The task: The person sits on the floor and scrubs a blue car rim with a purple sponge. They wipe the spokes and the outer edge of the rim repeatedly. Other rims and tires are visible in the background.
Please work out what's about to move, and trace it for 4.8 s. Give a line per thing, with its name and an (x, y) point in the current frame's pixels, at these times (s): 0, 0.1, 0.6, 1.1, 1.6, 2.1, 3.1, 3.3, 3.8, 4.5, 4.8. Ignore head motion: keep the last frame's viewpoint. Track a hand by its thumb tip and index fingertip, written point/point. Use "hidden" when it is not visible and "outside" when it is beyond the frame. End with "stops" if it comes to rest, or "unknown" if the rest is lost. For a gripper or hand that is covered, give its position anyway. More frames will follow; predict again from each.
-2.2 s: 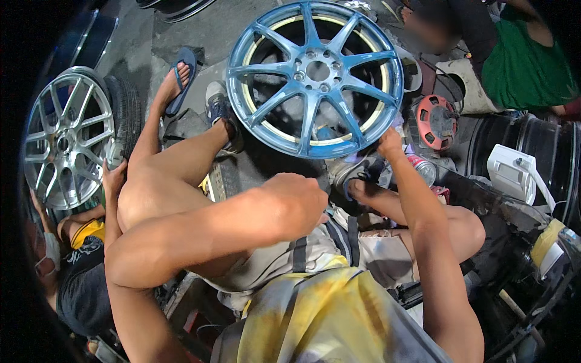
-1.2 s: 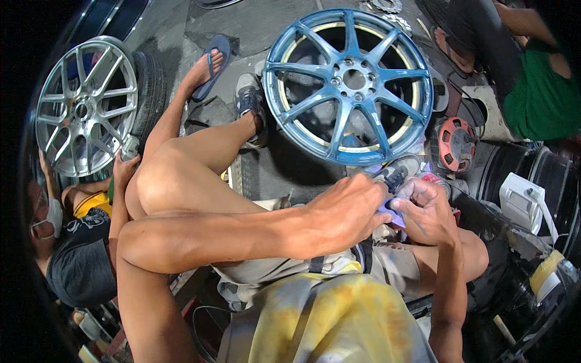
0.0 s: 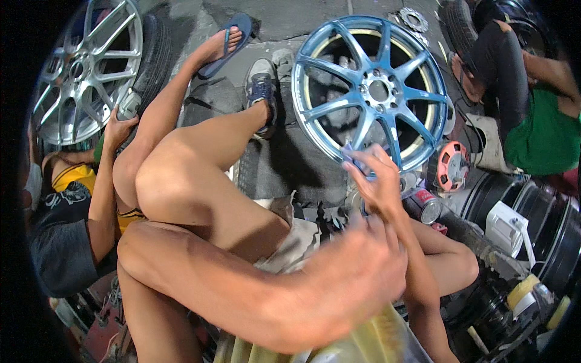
purple sponge: (353, 158) (325, 139) (305, 111) (306, 114) (311, 125) (308, 115) (326, 99) (325, 102) (312, 106) (307, 120) (297, 111)
left hand: (370, 275)/(371, 257) (356, 317)/(351, 293) (374, 292)/(364, 266) (370, 295)/(366, 267) (381, 277)/(371, 256) (389, 275)/(381, 253) (398, 282)/(396, 256) (394, 274)/(387, 248) (390, 263)/(388, 226) (389, 264)/(402, 222) (383, 266)/(393, 229)
right hand: (349, 168)/(351, 154) (324, 148)/(324, 135) (305, 120)/(303, 110) (307, 122)/(306, 116) (305, 127)/(304, 120) (308, 120)/(307, 115) (318, 111)/(317, 106) (318, 109)/(319, 107) (313, 114)/(313, 110) (310, 136)/(304, 123) (303, 132)/(300, 120)

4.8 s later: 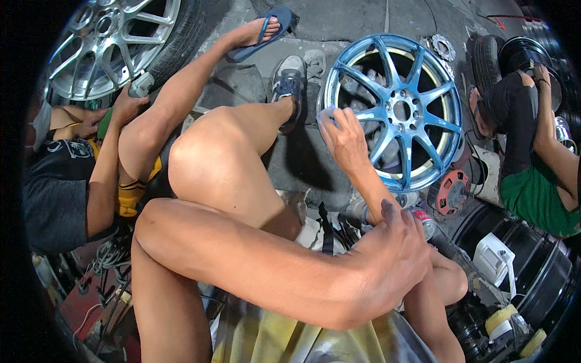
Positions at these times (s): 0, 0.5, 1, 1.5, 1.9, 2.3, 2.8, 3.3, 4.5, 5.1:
purple sponge: (327, 114) (334, 128) (329, 98) (324, 110) (367, 178) (374, 180) (360, 169) (348, 152) (373, 172) (433, 188)
left hand: (389, 271)/(402, 239) (395, 268)/(389, 244) (396, 267)/(387, 246) (383, 260)/(378, 239) (356, 276)/(354, 260) (358, 277)/(353, 263) (360, 276)/(361, 257) (362, 273)/(363, 256) (359, 273)/(362, 256) (338, 233)/(338, 223)
right hand: (328, 135)/(327, 123) (339, 141)/(333, 133) (324, 118)/(324, 107) (325, 121)/(324, 110) (364, 191)/(364, 181) (375, 192)/(370, 176) (359, 177)/(357, 169) (345, 154)/(344, 150) (375, 188)/(372, 180) (428, 191)/(429, 184)

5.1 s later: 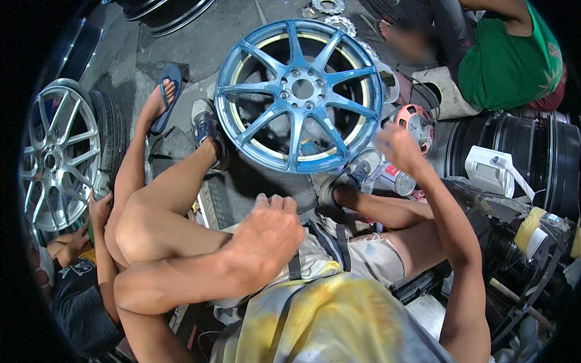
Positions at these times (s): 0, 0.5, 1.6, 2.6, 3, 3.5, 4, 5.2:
purple sponge: (379, 139) (383, 126) (378, 114) (380, 120) (376, 123) (350, 163) (357, 157) (344, 137)
left hand: (281, 239)/(279, 230) (266, 88)/(251, 85) (265, 74)/(245, 86) (267, 72)/(247, 84) (268, 75)/(246, 89) (268, 73)/(248, 86) (270, 74)/(250, 88) (231, 67)/(218, 75)
right hand: (375, 144)/(372, 137) (375, 128)/(377, 121) (375, 115)/(377, 113) (377, 113)/(378, 111) (375, 116)/(376, 114) (345, 158)/(347, 157) (350, 155)/(353, 158) (345, 136)/(346, 134)

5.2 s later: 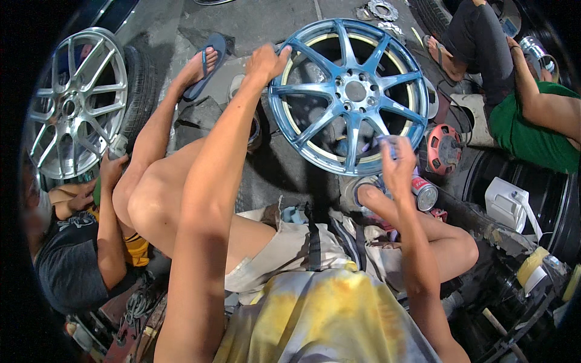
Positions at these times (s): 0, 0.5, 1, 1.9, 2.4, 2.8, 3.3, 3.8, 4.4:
purple sponge: (387, 142) (362, 96) (357, 95) (351, 114) (342, 99) (301, 149) (296, 138) (295, 137) (342, 170)
left hand: (289, 49)/(272, 54) (286, 54)/(273, 65) (284, 55)/(266, 72) (289, 53)/(270, 72) (290, 54)/(270, 69) (294, 54)/(277, 69) (295, 55)/(279, 70) (293, 53)/(279, 69) (285, 50)/(274, 67)
right hand: (388, 142)/(389, 140) (360, 103)/(366, 95) (347, 105)/(356, 98) (350, 122)/(349, 117) (343, 111)/(340, 101) (309, 161)/(304, 151) (295, 143)/(298, 139) (299, 140)/(300, 143) (343, 174)/(346, 167)

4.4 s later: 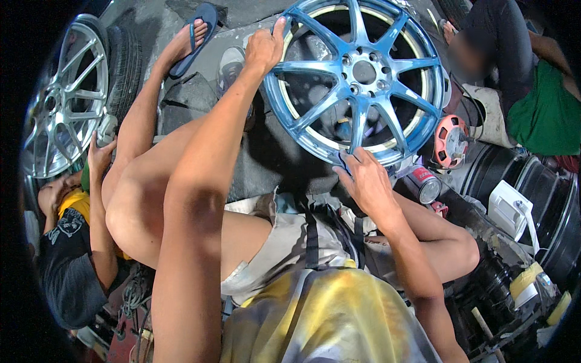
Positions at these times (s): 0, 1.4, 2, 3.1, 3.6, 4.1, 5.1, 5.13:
purple sponge: (343, 161) (324, 142) (320, 143) (320, 149) (331, 160) (324, 153) (361, 170) (362, 168)
right hand: (344, 165)/(347, 157) (333, 150)/(330, 149) (323, 149)/(324, 148) (324, 162)/(318, 146) (330, 166)/(332, 157) (330, 161)/(326, 153) (355, 170)/(356, 164) (360, 171)/(361, 164)

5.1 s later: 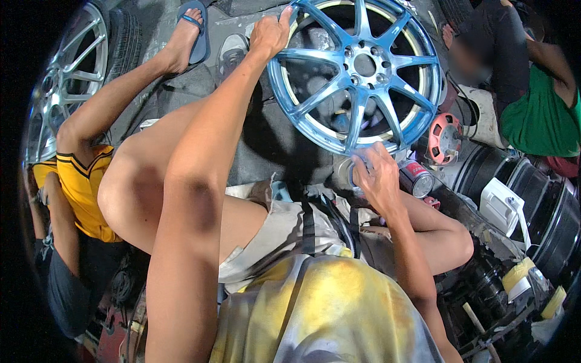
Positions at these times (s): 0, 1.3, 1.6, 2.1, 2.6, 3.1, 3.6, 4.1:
purple sponge: (360, 158) (324, 125) (374, 159) (363, 153) (369, 151) (362, 155) (363, 161) (354, 124)
left hand: (292, 10)/(278, 26) (290, 22)/(272, 25) (322, 29)/(292, 28) (326, 143)/(327, 127) (350, 160)/(357, 134) (360, 108)/(359, 80) (351, 164)/(339, 146) (333, 168)/(328, 138)
right hand: (358, 160)/(359, 154) (325, 128)/(330, 129) (374, 158)/(379, 155) (358, 153)/(368, 149) (366, 148)/(371, 145) (361, 159)/(367, 150) (364, 164)/(365, 154) (357, 140)/(359, 124)

